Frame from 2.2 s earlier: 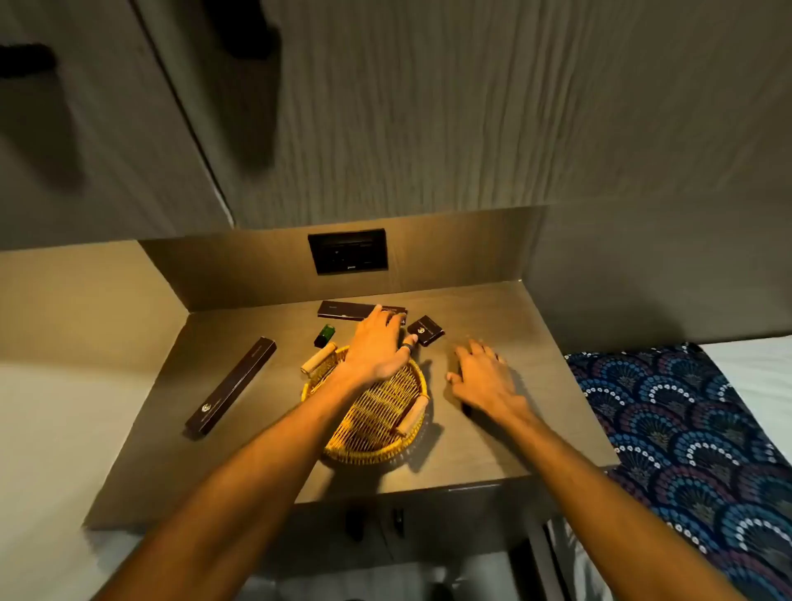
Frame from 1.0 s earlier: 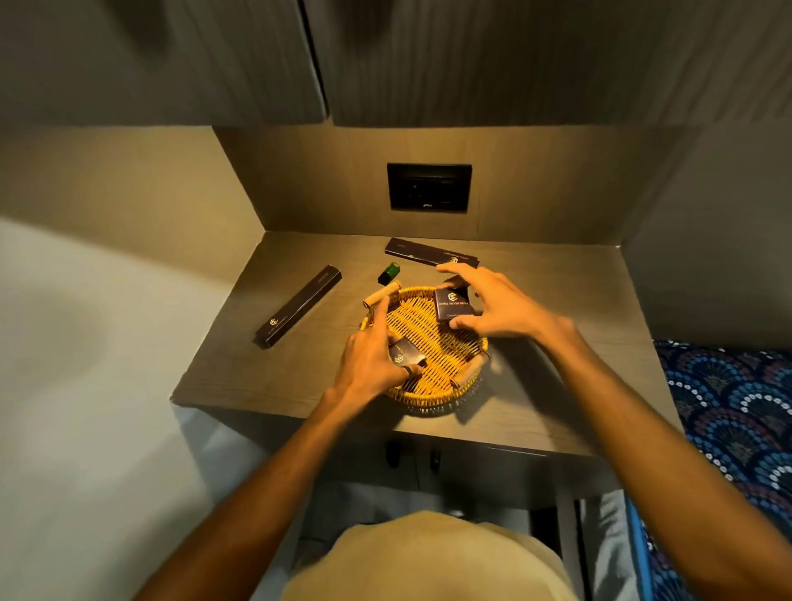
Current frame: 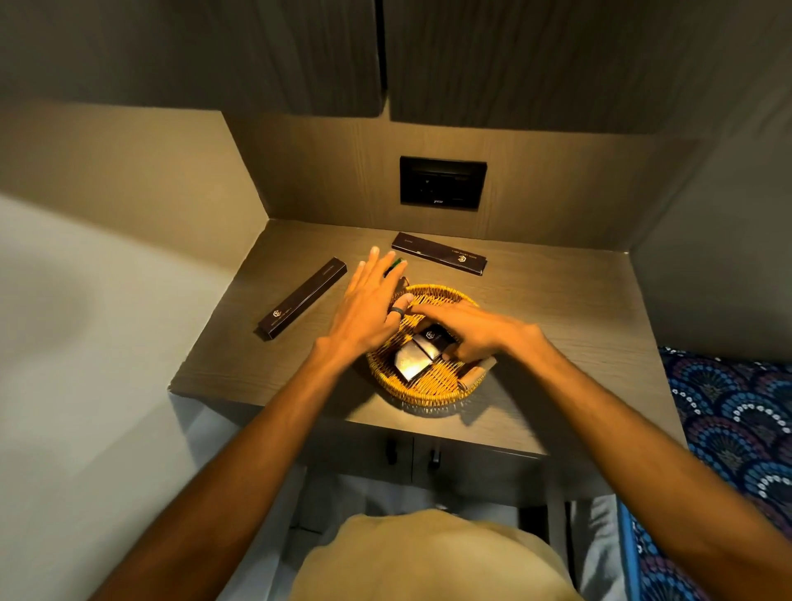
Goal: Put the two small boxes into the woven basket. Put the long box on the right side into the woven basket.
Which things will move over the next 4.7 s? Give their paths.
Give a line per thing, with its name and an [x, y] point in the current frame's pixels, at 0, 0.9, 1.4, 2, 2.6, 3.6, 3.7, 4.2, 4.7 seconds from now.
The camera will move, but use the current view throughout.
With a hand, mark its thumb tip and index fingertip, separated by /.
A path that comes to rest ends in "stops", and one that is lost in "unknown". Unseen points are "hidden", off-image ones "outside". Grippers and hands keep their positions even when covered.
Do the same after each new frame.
long flat brown box: [439, 253] [432, 249] [472, 253] [462, 348] stops
left hand: [408, 295]/[401, 259] [400, 302]/[399, 268] [353, 321]/[354, 291] [352, 332]/[353, 302] stops
right hand: [451, 356]/[410, 306] [459, 269]/[465, 245] [506, 280]/[502, 257] [504, 328]/[477, 309] [515, 324]/[478, 307] [511, 336]/[478, 319] [510, 336]/[477, 316] [459, 318]/[441, 289] [439, 335]/[413, 322]

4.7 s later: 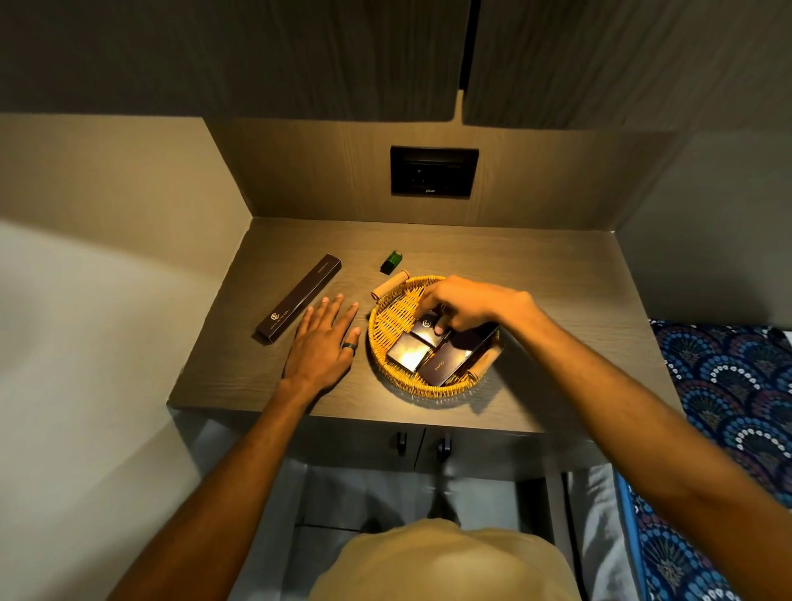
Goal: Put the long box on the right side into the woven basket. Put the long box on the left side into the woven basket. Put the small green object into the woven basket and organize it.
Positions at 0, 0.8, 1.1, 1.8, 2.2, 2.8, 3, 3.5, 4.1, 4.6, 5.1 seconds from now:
long narrow brown box: [298, 297] [298, 297] [307, 282] [430, 246] [427, 275] [427, 279] [427, 280] [428, 285] [414, 298] stops
small green bottle: [391, 261] [391, 261] [391, 261] [391, 261] [391, 261] [391, 261] [391, 261] [391, 261] [391, 261] [413, 258] [442, 252]
left hand: [354, 328]/[352, 300] [335, 306]/[331, 279] [320, 284]/[308, 265] [447, 243]/[432, 222] [447, 281]/[430, 263] [442, 280]/[436, 260] [442, 282]/[435, 259] [445, 289]/[435, 261] [350, 330]/[342, 302] stops
right hand: [444, 326]/[416, 315] [521, 346]/[533, 321] [518, 347]/[531, 322] [520, 349]/[533, 327] [520, 347]/[534, 325] [519, 347]/[533, 324] [519, 347]/[533, 324] [519, 347]/[533, 325] [532, 329]/[542, 310] [404, 263]/[382, 254] [445, 268]/[435, 252]

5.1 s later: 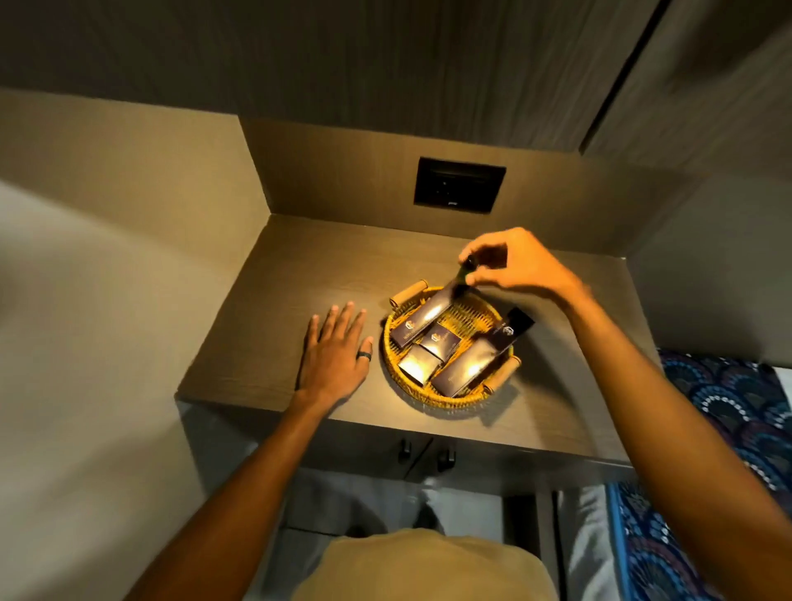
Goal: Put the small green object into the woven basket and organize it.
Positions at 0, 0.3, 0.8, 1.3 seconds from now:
small green bottle: [468, 266] [472, 313] [467, 319] [467, 319]
left hand: [367, 338]/[361, 308] [369, 339]/[362, 309] [364, 333]/[361, 306] [405, 307]/[413, 273]
right hand: [470, 282]/[461, 265] [478, 322]/[464, 304] [490, 313]/[487, 291] [486, 383]/[504, 346]

